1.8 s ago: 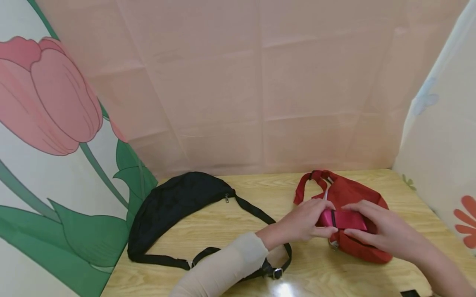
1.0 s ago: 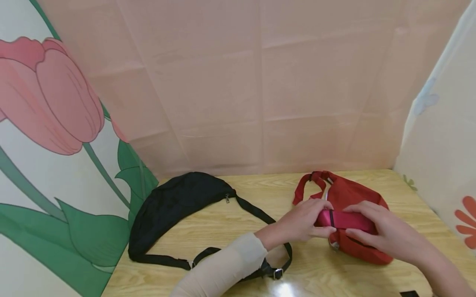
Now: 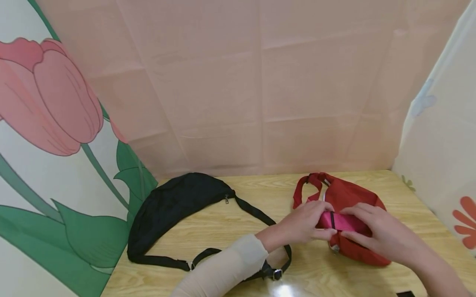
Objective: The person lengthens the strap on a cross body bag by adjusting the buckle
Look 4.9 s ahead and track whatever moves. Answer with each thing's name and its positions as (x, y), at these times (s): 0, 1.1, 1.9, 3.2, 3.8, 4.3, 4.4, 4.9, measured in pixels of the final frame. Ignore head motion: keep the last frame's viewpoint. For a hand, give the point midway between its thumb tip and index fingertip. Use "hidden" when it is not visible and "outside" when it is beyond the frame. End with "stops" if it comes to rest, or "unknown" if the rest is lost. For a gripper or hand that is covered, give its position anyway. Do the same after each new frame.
left hand: (343, 222) (343, 222) (342, 222) (331, 232) (324, 232) stops
right hand: (351, 228) (350, 226) (355, 221) (362, 217) (361, 214) (366, 211) (367, 210) (363, 214)

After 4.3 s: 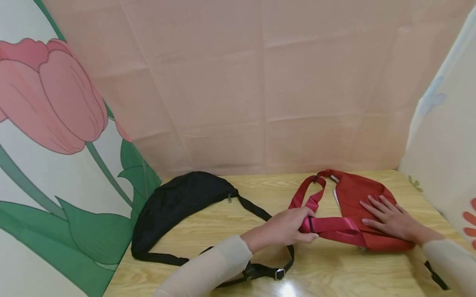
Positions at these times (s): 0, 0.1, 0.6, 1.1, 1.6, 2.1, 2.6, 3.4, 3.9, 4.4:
left hand: (326, 230) (325, 229) (326, 229) (326, 227) (326, 222) (328, 220) (325, 220) (323, 219) (322, 217) (320, 215)
right hand: (371, 212) (372, 211) (367, 215) (370, 212) (368, 214) (343, 237) (353, 234) (364, 230) (366, 229) (368, 228)

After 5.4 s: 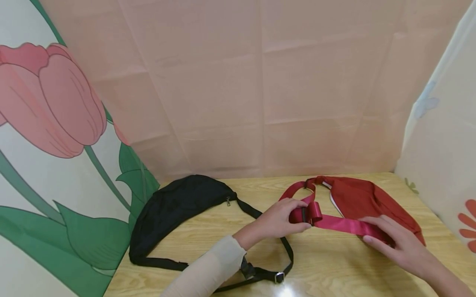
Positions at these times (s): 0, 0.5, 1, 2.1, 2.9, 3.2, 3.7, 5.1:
right hand: (371, 230) (374, 230) (378, 229) (384, 225) (387, 224) stops

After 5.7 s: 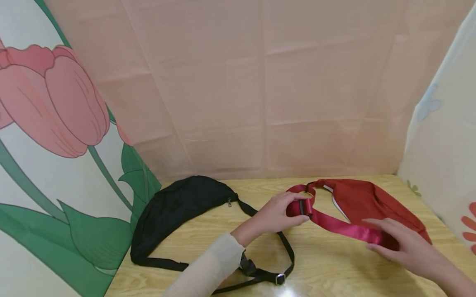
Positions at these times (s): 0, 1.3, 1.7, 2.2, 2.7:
right hand: (372, 236) (343, 226) (349, 222) (354, 222) (358, 223)

